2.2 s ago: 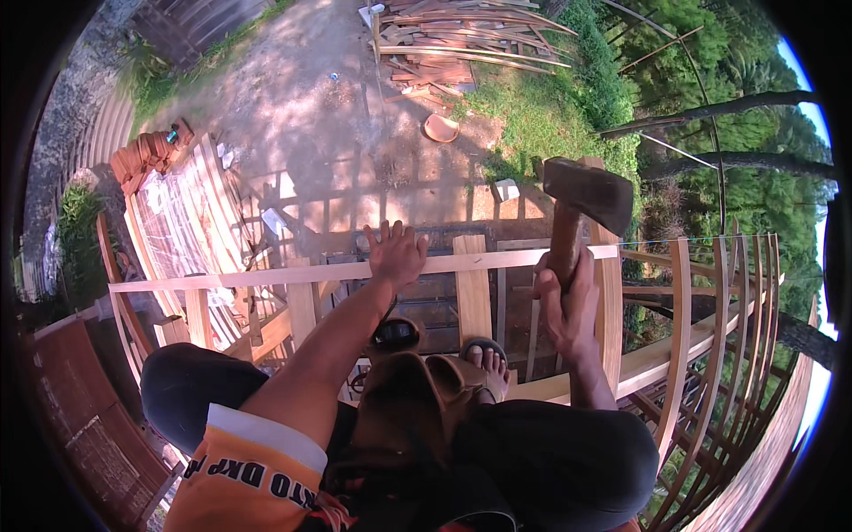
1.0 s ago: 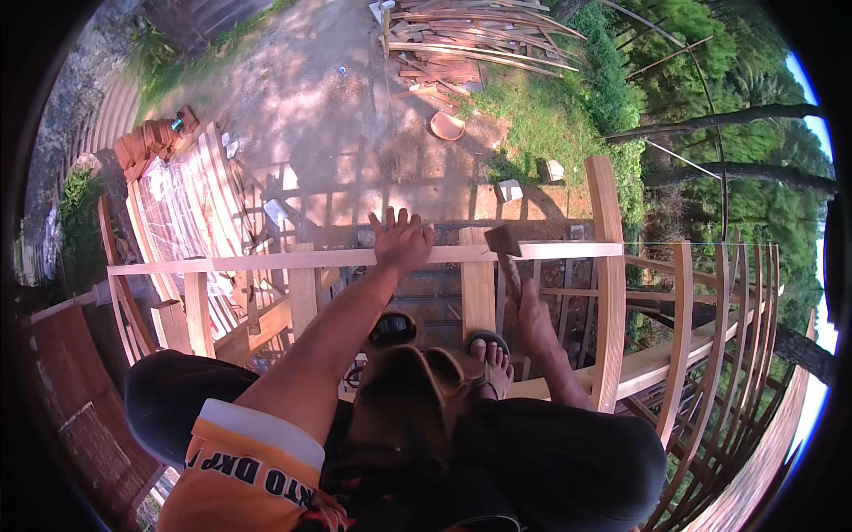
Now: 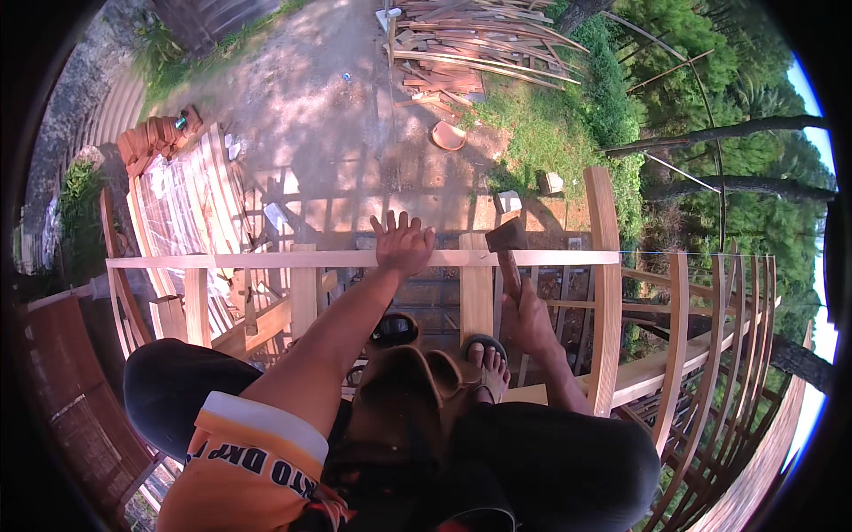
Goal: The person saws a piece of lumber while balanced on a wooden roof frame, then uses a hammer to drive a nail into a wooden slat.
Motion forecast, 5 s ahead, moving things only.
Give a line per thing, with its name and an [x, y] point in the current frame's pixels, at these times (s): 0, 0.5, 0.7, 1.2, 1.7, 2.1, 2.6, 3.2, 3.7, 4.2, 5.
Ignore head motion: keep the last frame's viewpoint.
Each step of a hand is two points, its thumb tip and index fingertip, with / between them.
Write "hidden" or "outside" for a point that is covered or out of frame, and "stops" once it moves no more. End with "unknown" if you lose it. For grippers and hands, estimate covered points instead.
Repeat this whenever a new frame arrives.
hammer with wooden handle: [507, 254] [500, 243] [746, 287] [747, 286] [749, 263] [565, 273] [575, 256] [558, 258] [558, 262] stops
long thin wooden slat: [366, 258] [366, 258] [366, 258] [366, 258] [366, 258] [366, 258] [307, 273] [325, 279] [328, 282] [327, 284] [356, 292]
left hand: [425, 234]/[411, 227] [420, 237]/[407, 229] [417, 232]/[403, 227] [422, 232]/[407, 224] [423, 231]/[409, 225] [399, 233]/[376, 211] [208, 277]/[223, 284] [222, 267]/[236, 273] [222, 268]/[235, 273] [221, 267]/[237, 273] [233, 264]/[250, 269]
right hand: [507, 286]/[523, 276] [504, 284]/[519, 273] [692, 289]/[695, 224] [682, 292]/[686, 236] [680, 260]/[684, 216] [546, 302]/[551, 295] [553, 281]/[568, 261] [546, 284]/[562, 260] [547, 285]/[560, 262] [545, 285]/[560, 261] [537, 290]/[552, 266]

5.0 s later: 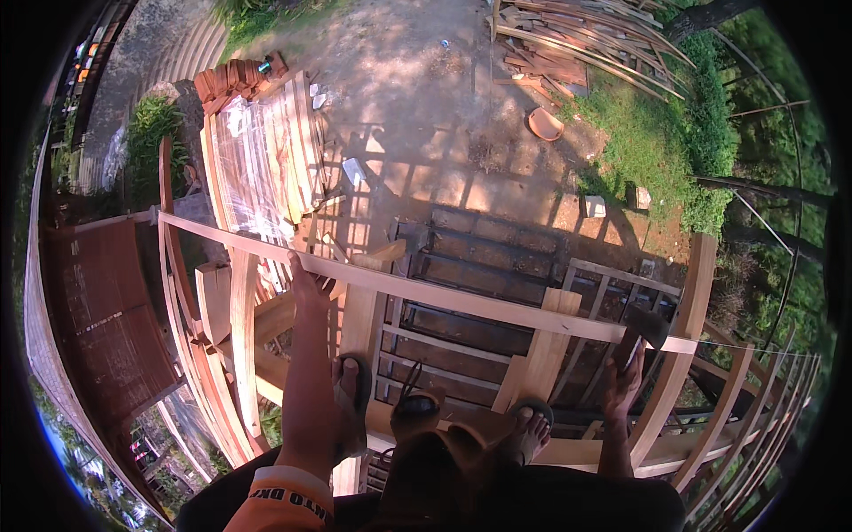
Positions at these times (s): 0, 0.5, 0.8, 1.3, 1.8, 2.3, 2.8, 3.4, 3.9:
hammer with wooden handle: [635, 338] [629, 339] [630, 340] [630, 335] [626, 334] [626, 335] [618, 330] stops
left hand: [285, 253]/[307, 256] [301, 265]/[317, 262] stops
right hand: [609, 360]/[633, 339] [605, 361]/[625, 344] [605, 362]/[626, 341] [603, 360]/[627, 341] [601, 359]/[622, 343] [602, 359]/[623, 341] [596, 359]/[617, 337] stops

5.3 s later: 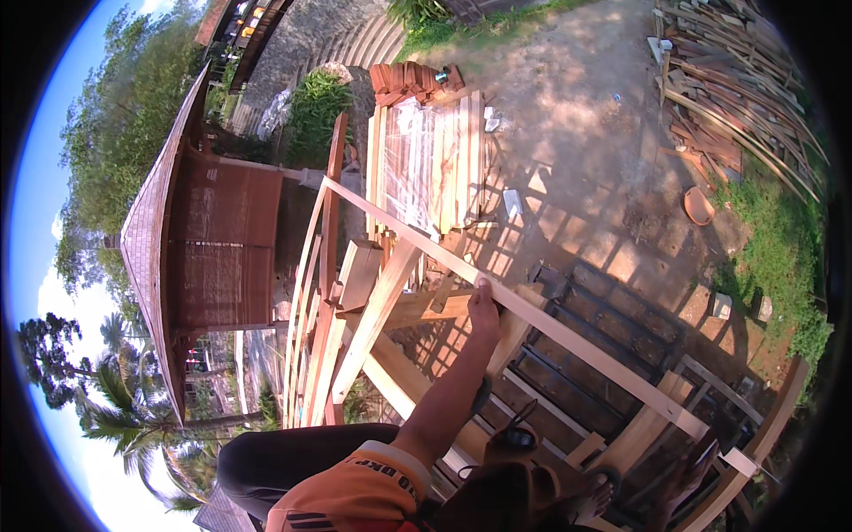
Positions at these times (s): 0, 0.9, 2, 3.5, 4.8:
hammer with wooden handle: [710, 446] [710, 445] [685, 485] [675, 453] [695, 460]
long thin wooden slat: [539, 319] [556, 333] [567, 350] [592, 356] [585, 345]
left hand: [482, 277]/[496, 285] [476, 275]/[490, 279] [465, 271]/[480, 280] [637, 389]/[634, 388] [683, 366]/[670, 360]
right hand: [688, 457]/[714, 440] [683, 460]/[710, 448] [653, 496]/[662, 498] [652, 478]/[665, 474] [660, 488]/[672, 489]

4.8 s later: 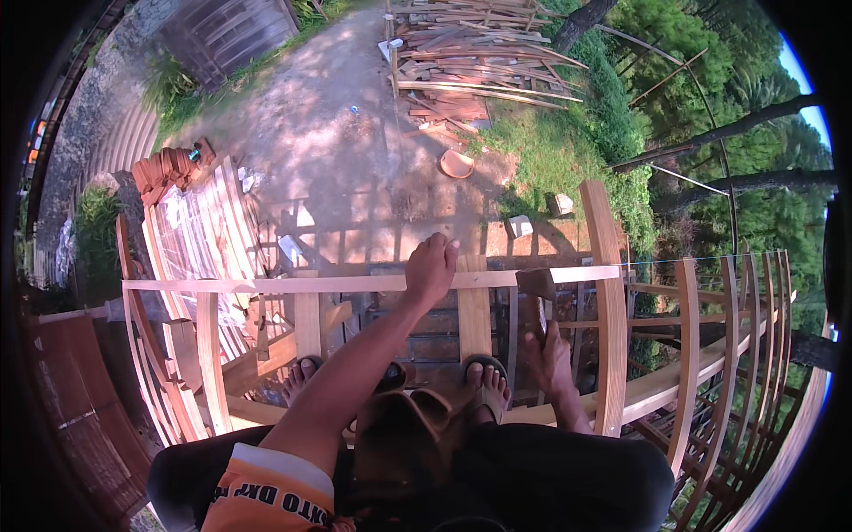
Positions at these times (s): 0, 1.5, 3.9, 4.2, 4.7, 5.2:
hammer with wooden handle: [537, 298] [507, 297] [513, 261] [619, 322] [501, 294] [503, 294]
left hand: [457, 246]/[446, 251] [468, 255]/[458, 263] [468, 263]/[461, 277] [470, 256]/[460, 272] stops
right hand: [529, 337]/[541, 330] [505, 332]/[516, 324] [506, 302]/[519, 295] [560, 327]/[564, 307] [505, 319]/[518, 305] [502, 328]/[513, 325]

